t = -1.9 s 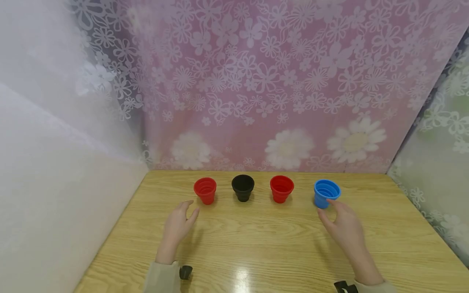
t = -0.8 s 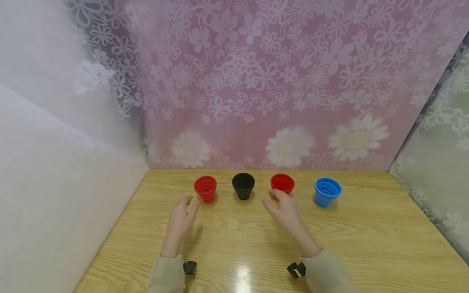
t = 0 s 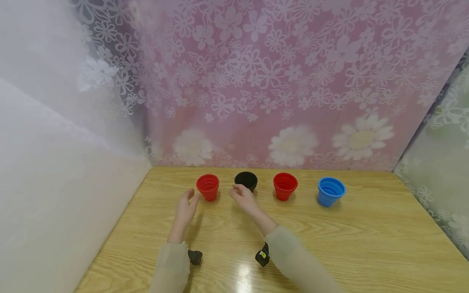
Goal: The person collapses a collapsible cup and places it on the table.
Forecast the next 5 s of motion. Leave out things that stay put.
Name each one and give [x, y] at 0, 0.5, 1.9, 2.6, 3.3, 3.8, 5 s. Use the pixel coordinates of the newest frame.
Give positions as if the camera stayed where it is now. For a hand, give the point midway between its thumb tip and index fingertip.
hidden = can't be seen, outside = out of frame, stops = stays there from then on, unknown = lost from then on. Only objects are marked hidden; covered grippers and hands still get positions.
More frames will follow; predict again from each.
red collapsible cup: [208, 187] [208, 187] [209, 187] [220, 191] [242, 193] [251, 196] [258, 204]
left hand: [201, 190] [201, 187] [206, 187] [219, 192] [238, 196] [246, 195] [254, 195]
right hand: [235, 187] [228, 183] [221, 185] [234, 195] [256, 193] [265, 195] [273, 194]

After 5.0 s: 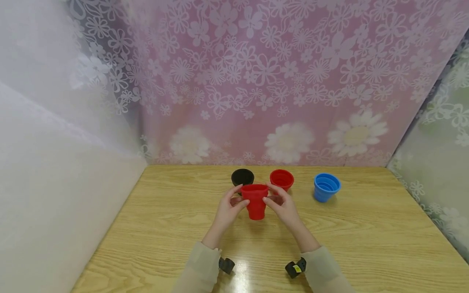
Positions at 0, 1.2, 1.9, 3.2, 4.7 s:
left hand: [251, 192] [255, 190] [261, 194] [259, 192] [258, 190]

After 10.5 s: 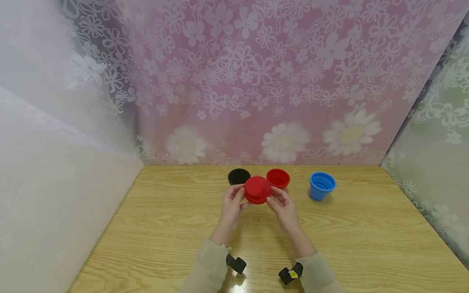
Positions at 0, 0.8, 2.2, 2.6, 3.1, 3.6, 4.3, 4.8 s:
red collapsible cup: [257, 190] [259, 193] [261, 205] [261, 207] [261, 207] stops
left hand: [251, 186] [252, 192] [258, 193] stops

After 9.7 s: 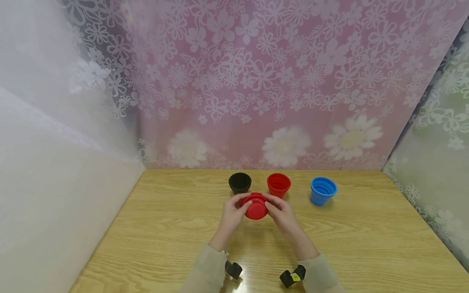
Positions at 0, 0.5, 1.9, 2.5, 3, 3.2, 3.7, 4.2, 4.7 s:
left hand: [257, 198] [257, 198] [257, 197] [252, 193] [254, 193] [253, 193] [252, 199] [252, 193] [250, 188]

